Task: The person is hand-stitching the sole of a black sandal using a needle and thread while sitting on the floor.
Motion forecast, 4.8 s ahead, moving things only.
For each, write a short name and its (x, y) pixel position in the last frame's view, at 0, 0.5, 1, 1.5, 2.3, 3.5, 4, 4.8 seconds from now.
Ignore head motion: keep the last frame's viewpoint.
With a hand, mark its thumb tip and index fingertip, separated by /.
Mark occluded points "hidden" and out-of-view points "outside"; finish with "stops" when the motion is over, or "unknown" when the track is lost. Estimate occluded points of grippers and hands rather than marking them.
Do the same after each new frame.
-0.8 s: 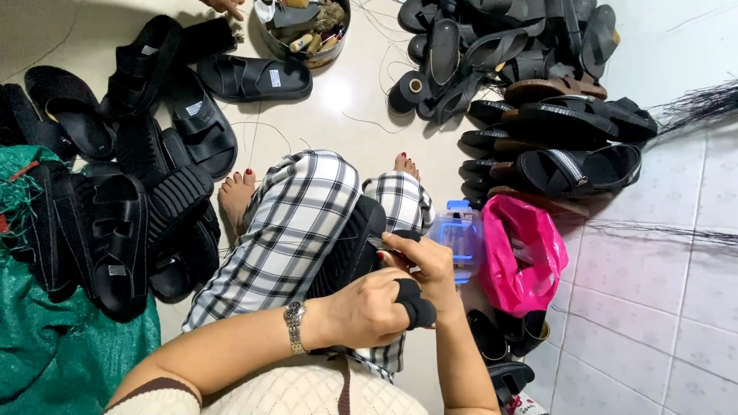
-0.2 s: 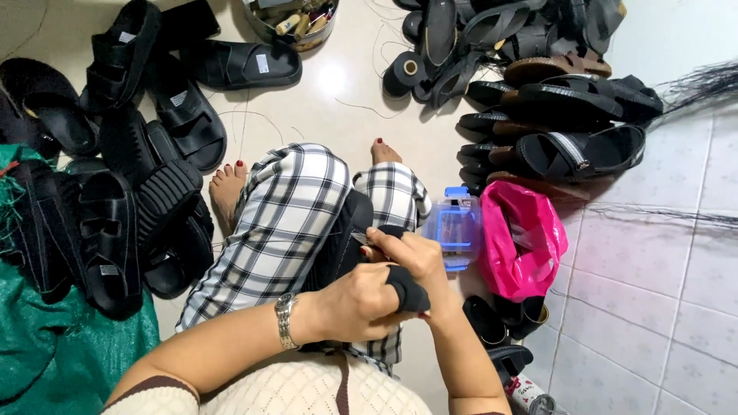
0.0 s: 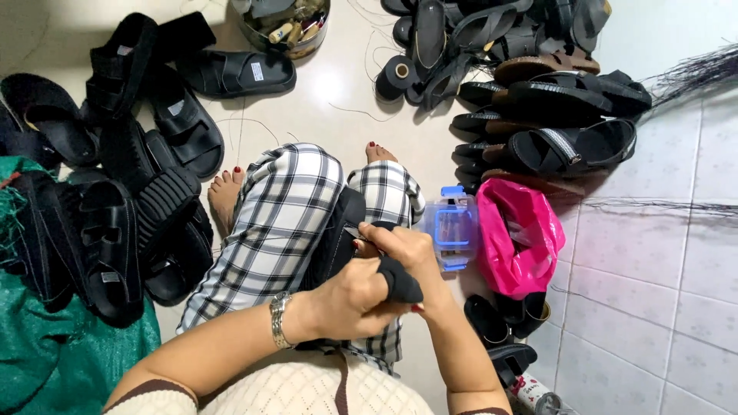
black slide sandal with stitched sole: (337, 240) (335, 266) (341, 280) (347, 285) (382, 286) (462, 286) (465, 314) (465, 314)
small red thread snips: (359, 235) (381, 229) hidden hidden (453, 274) hidden (400, 308) (365, 278)
left hand: (402, 306)/(396, 302) (332, 233)/(303, 237) (346, 240)/(324, 256) (343, 243)/(321, 261) (352, 327)/(358, 283) unknown
right hand: (363, 248)/(362, 232) (387, 241)/(385, 218) (388, 222)/(383, 217) (380, 220)/(379, 219) (438, 293)/(432, 251) (473, 345)/(478, 342) (405, 305)/(405, 305) (360, 291)/(364, 286)

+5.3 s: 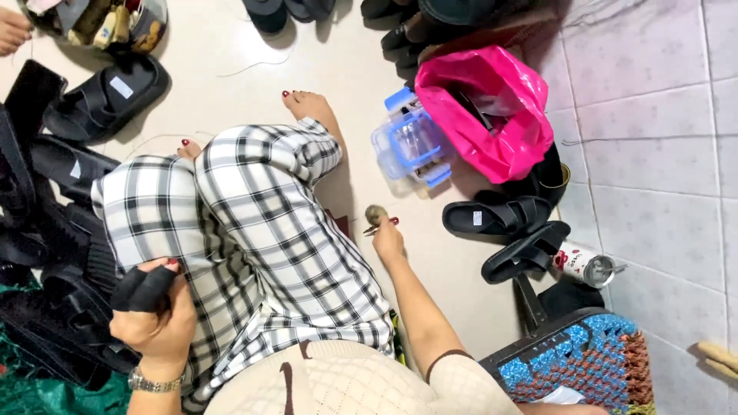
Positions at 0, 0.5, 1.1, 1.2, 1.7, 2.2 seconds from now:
black slide sandal with white label: (52, 334) (52, 334) (89, 311) (113, 304) (134, 294) (72, 260)
left hand: (172, 272)/(170, 266) (191, 286)/(185, 294) (118, 316)/(111, 337) (119, 311)/(132, 319) (141, 330)/(142, 351) (135, 332)/(122, 323)
right hand: (384, 230)/(378, 219) (396, 255)/(398, 245) (411, 201)/(412, 192) (420, 197)/(419, 188) (329, 158)/(322, 139) (324, 233)/(311, 214)

